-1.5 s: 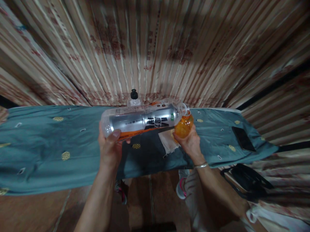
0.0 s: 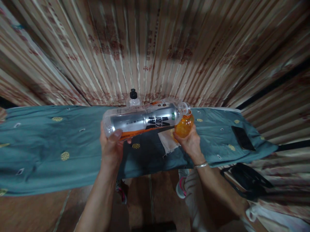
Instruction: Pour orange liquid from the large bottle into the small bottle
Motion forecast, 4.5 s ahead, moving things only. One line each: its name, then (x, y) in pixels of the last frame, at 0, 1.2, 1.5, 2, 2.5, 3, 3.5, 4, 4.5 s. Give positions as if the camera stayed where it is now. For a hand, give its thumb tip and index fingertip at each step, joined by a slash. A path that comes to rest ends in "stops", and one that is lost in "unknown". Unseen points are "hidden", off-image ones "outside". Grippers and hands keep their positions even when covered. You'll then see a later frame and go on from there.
large clear bottle with silver and orange label: (142, 120) (142, 120) (142, 119) (145, 118) stops
left hand: (123, 128)/(115, 118) (124, 129)/(115, 117) (124, 128)/(115, 115) (125, 128)/(118, 122) (126, 127)/(121, 118) (128, 125)/(120, 116) (127, 124)/(121, 112) stops

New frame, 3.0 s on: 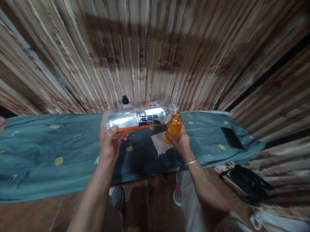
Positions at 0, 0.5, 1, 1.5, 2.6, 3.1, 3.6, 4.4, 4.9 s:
left hand: (119, 126)/(113, 119) (118, 125)/(114, 116) (122, 125)/(117, 116) (121, 126)/(116, 117) (117, 127)/(114, 116) (115, 127)/(113, 116) (113, 126)/(113, 118) (101, 121)/(112, 117) (104, 121)/(112, 118)

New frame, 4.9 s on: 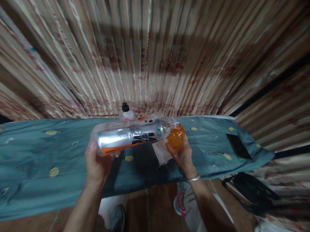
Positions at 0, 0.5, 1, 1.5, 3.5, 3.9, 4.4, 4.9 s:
left hand: (98, 138)/(109, 130) (97, 140)/(107, 132) (97, 140)/(107, 132) (97, 139)/(108, 133) (98, 140)/(107, 128) (97, 140)/(106, 128) (97, 141)/(105, 125) (98, 140)/(105, 124)

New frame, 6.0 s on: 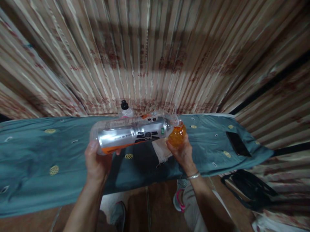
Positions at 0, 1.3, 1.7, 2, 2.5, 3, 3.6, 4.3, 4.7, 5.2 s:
large clear bottle with silver and orange label: (132, 133) (137, 131) (139, 132) (141, 131) (142, 132) stops
left hand: (98, 137)/(107, 124) (103, 137)/(115, 131) (108, 138)/(116, 128) (107, 138)/(114, 128) (112, 137)/(117, 127) (111, 136)/(116, 124) (112, 135)/(120, 129) (112, 133)/(118, 123) (111, 132)/(117, 122) (112, 132)/(115, 119)

